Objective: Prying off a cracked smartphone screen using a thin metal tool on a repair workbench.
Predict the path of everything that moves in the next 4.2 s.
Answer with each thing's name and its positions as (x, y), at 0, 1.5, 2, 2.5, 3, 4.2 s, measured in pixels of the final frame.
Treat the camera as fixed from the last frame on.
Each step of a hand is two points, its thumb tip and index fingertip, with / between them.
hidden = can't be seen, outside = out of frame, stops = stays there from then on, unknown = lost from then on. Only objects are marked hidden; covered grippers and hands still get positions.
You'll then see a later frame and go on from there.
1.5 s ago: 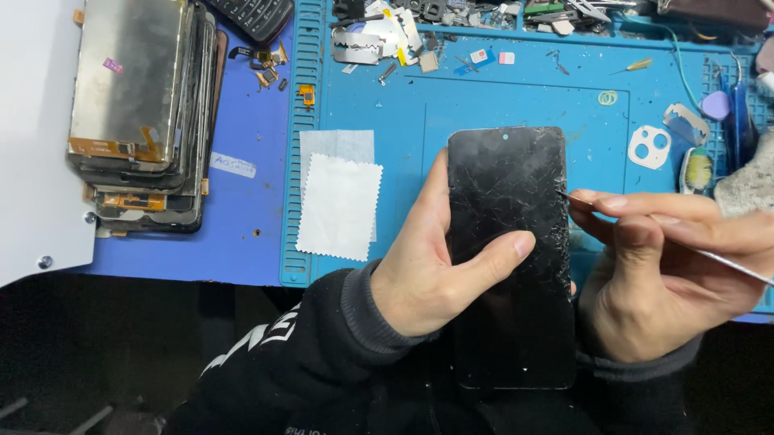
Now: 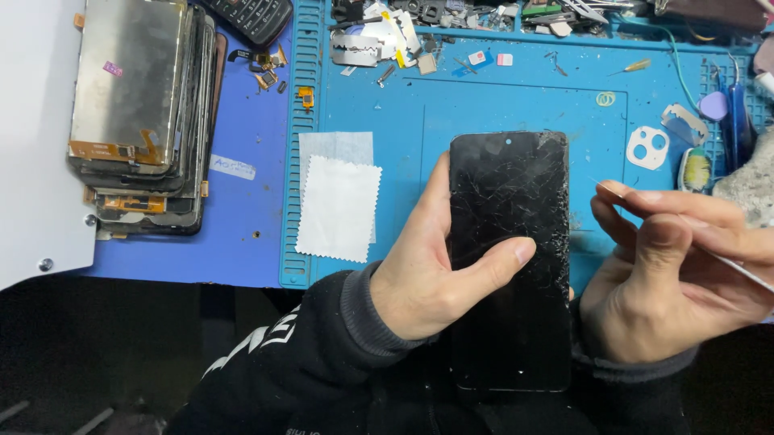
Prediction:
metal scalpel: (704, 251) (673, 248) (671, 250) (667, 243) (669, 249) (636, 292)
left hand: (526, 248)/(509, 154) (524, 245)/(503, 154) (524, 244)/(498, 144) (525, 250)/(521, 169) (521, 247)/(513, 166) (523, 243)/(505, 157)
right hand: (658, 208)/(647, 210) (633, 212)/(674, 218) (621, 210)/(658, 223) (624, 210)/(651, 229) (608, 218)/(647, 235) (587, 235)/(619, 245)

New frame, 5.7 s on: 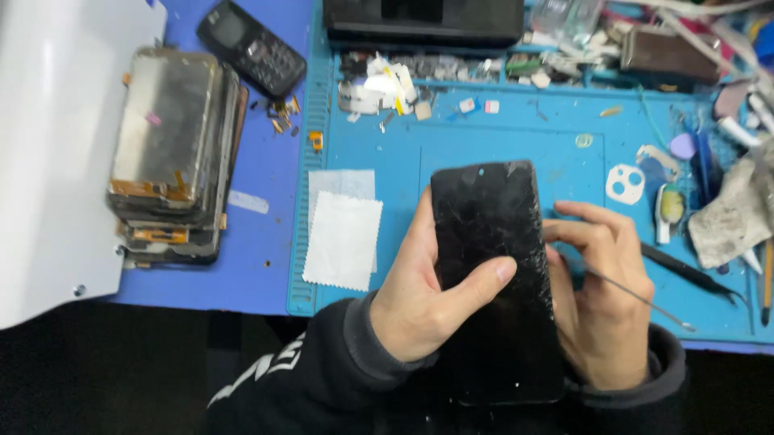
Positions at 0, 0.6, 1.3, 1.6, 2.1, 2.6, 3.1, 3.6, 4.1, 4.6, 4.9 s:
metal scalpel: (614, 284) (668, 281) (647, 304) (639, 305) (632, 304) (629, 305) (630, 307) (651, 282) (656, 298) stops
left hand: (508, 267)/(493, 185) (509, 270)/(502, 189) (505, 272)/(496, 196) (508, 272)/(502, 197) (511, 273)/(498, 193) (509, 276)/(505, 200) (511, 280)/(508, 203) (512, 285)/(513, 202) (516, 286)/(512, 205) (512, 278)/(510, 202) (512, 278)/(511, 204)
right hand: (550, 242)/(555, 228) (616, 247)/(628, 249) (613, 273)/(616, 267) (605, 269)/(617, 271) (593, 262)/(604, 265) (584, 263)/(601, 270) (586, 267)/(605, 269) (608, 259)/(620, 257) (623, 266)/(631, 284) (628, 264)/(637, 277) (628, 261)/(634, 279)

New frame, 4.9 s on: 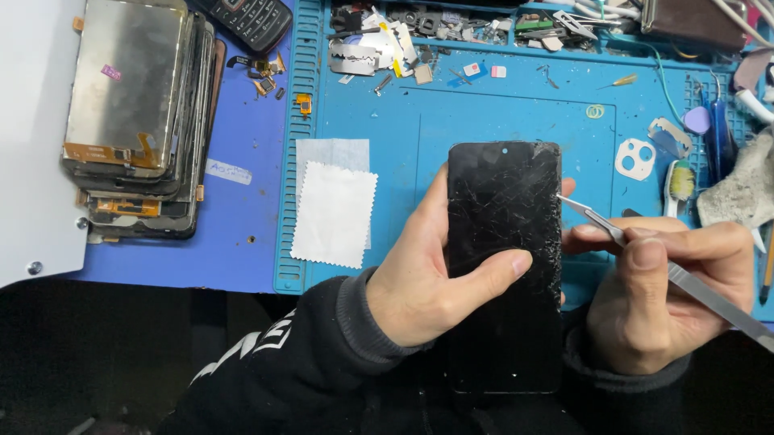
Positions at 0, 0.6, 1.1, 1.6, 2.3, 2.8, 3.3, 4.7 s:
cracked black smartphone: (504, 267) (506, 277) (506, 271) (507, 280) (506, 282) (509, 275) (511, 282) (508, 264)
metal scalpel: (672, 273) (671, 273) (667, 276) (670, 275) (672, 278) (655, 284) (662, 291) (670, 274)
left hand: (523, 258)/(526, 175) (527, 268)/(529, 177) (529, 268)/(529, 180) (528, 276)/(530, 178) (524, 274)/(530, 180) (529, 269)/(526, 175) (528, 278)/(531, 179) (530, 259)/(529, 170)
right hand: (647, 240)/(648, 259) (645, 243)/(642, 258) (637, 238)/(636, 262) (643, 241)/(643, 262) (621, 244)/(643, 261) (606, 238)/(640, 254) (608, 241)/(649, 257) (645, 243)/(657, 252)

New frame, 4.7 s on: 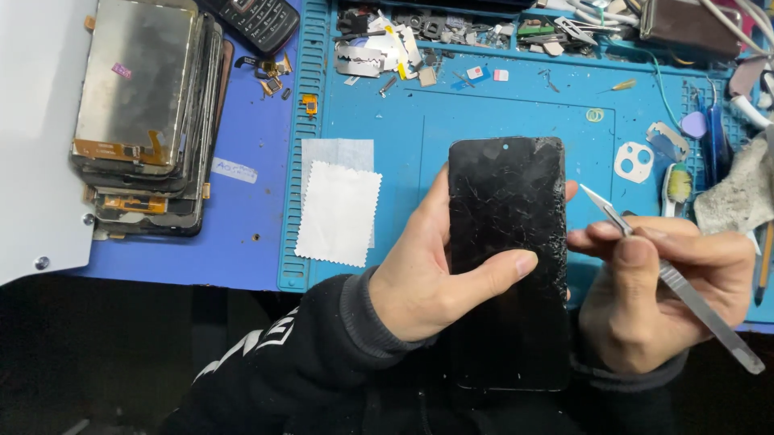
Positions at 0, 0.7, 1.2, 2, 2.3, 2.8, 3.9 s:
cracked black smartphone: (509, 263) (509, 270) (507, 273) (510, 273) (511, 269) (511, 275) (516, 284)
left hand: (531, 259)/(530, 172) (531, 267)/(532, 180) (525, 272)/(529, 181) (532, 270)/(532, 175) (532, 267)/(529, 176) (532, 274)/(532, 176) (536, 263)/(539, 158)
right hand: (643, 244)/(655, 254) (624, 241)/(641, 259) (610, 239)/(629, 258) (656, 247)/(665, 249) (624, 242)/(635, 263) (616, 226)/(644, 242) (625, 228)/(648, 217)

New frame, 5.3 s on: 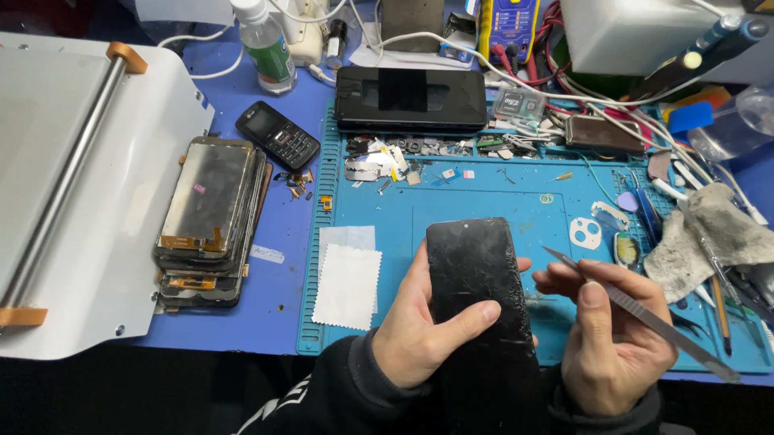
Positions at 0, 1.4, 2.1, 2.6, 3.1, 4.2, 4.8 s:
metal scalpel: (634, 309) (615, 308) stops
right hand: (593, 282)/(591, 270) (571, 278)/(573, 265) stops

